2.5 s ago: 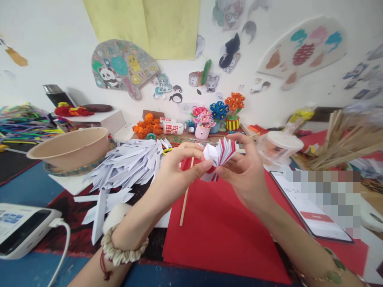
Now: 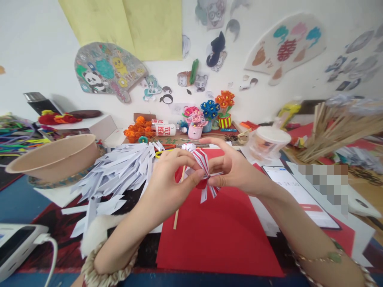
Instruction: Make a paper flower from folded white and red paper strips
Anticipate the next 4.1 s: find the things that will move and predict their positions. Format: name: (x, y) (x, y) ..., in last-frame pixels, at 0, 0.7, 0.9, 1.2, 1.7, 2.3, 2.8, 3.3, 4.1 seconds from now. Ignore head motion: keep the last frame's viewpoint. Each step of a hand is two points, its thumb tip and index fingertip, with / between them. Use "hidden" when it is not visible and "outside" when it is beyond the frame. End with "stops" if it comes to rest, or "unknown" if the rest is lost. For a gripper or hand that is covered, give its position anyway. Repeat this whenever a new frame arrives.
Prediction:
red and white folded paper flower: (203, 171) (206, 176) (205, 179) (207, 184) (208, 180) (204, 172) (203, 175) (204, 175) (207, 171)
left hand: (205, 170)/(201, 179) (212, 174)/(206, 184) (207, 174)/(203, 186) (209, 177)/(197, 192) (210, 172)/(200, 190) (196, 167)/(191, 172) (191, 174)/(188, 184) (193, 177)/(192, 181) (201, 161)/(195, 176)
right hand: (205, 184)/(200, 144) (205, 186)/(197, 147) (205, 184)/(197, 147) (208, 186)/(194, 149) (212, 185)/(196, 143) (204, 175)/(200, 141) (201, 182)/(198, 144) (202, 181)/(198, 145) (211, 168)/(201, 140)

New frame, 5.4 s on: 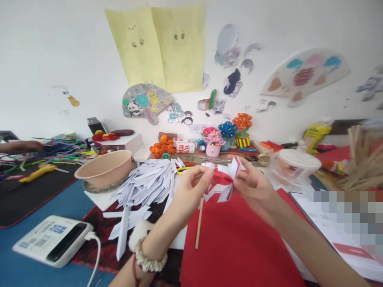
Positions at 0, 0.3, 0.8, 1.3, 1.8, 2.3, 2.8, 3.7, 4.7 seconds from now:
left hand: (215, 170)/(214, 181) (225, 178)/(218, 185) (222, 180)/(218, 189) (218, 179)/(214, 177) (218, 182)/(214, 187) (223, 182)/(221, 184) (223, 182)/(222, 191) (226, 181)/(223, 194) (223, 183)/(222, 188)
right hand: (231, 179)/(228, 158) (232, 176)/(230, 157) (229, 176)/(226, 159) (227, 177)/(218, 170) (225, 178)/(217, 172) (228, 180)/(219, 174) (229, 181)/(220, 175) (231, 182)/(221, 180) (234, 183)/(224, 179)

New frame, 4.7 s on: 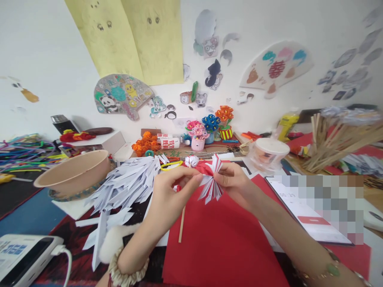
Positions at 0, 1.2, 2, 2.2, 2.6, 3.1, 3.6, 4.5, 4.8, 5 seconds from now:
left hand: (202, 177)/(202, 182) (202, 175)/(200, 190) (202, 174)/(199, 182) (203, 174)/(200, 183) (198, 172)/(199, 179) (198, 172)/(199, 179) (201, 174)/(204, 182) (202, 175)/(202, 181) stops

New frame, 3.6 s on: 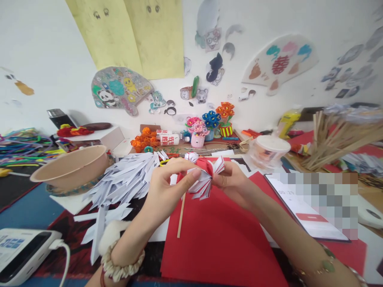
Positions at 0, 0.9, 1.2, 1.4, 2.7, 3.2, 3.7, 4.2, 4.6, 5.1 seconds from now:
red and white folded paper flower: (206, 175) (207, 175) (206, 176) (206, 176) (207, 169) (204, 168) (203, 174) (196, 169) (197, 172) (201, 170)
left hand: (201, 170)/(204, 179) (201, 172)/(202, 178) (200, 170)/(199, 179) (201, 169)/(200, 179) (208, 172)/(202, 180) (201, 169)/(197, 179) (200, 168)/(200, 174) (196, 166)/(196, 177) (198, 166)/(199, 182) (198, 172)/(196, 173)
right hand: (212, 176)/(205, 175) (209, 174)/(202, 169) (208, 175)/(200, 171) (208, 174)/(199, 170) (212, 166)/(203, 166) (207, 169)/(205, 169) (211, 172)/(201, 172) (205, 175)/(199, 165) stops

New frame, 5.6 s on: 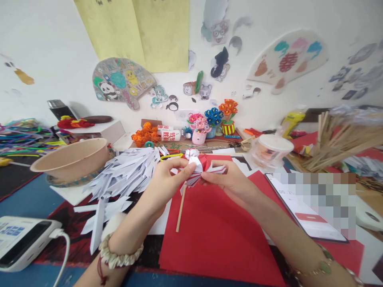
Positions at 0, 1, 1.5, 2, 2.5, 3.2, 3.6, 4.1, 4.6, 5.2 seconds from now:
red and white folded paper flower: (201, 168) (205, 184) (206, 182) (205, 182) (206, 182) (208, 182) (208, 181) (207, 181) (206, 179) (206, 178)
left hand: (201, 164)/(197, 175) (209, 177)/(201, 183) (206, 174)/(203, 177) (205, 172)/(201, 182) (207, 171)/(204, 179) (203, 175)/(203, 179) (203, 174)/(200, 180) (208, 174)/(201, 185) (202, 171)/(195, 183) (197, 172)/(194, 183)
right hand: (199, 175)/(198, 172) (202, 186)/(205, 187) (205, 181)/(205, 184) (204, 177)/(207, 185) (205, 176)/(206, 185) (205, 184)/(203, 179) (204, 185)/(202, 179) (207, 184)/(203, 179) (203, 183)/(199, 176) (203, 183)/(199, 174)

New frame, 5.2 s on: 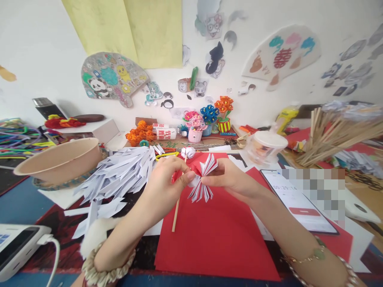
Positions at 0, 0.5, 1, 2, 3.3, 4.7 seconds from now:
red and white folded paper flower: (201, 177) (203, 175) (203, 175) (203, 166) (195, 163) (196, 167)
left hand: (192, 171)/(190, 183) (198, 169)/(194, 182) (200, 172)/(195, 181) (204, 159)/(199, 169) (198, 167)/(194, 172) (201, 167)/(194, 172)
right hand: (198, 182)/(194, 173) (202, 178)/(197, 173) (201, 178)/(196, 172) (209, 166)/(201, 163) (193, 174)/(192, 162) (198, 178)/(201, 174)

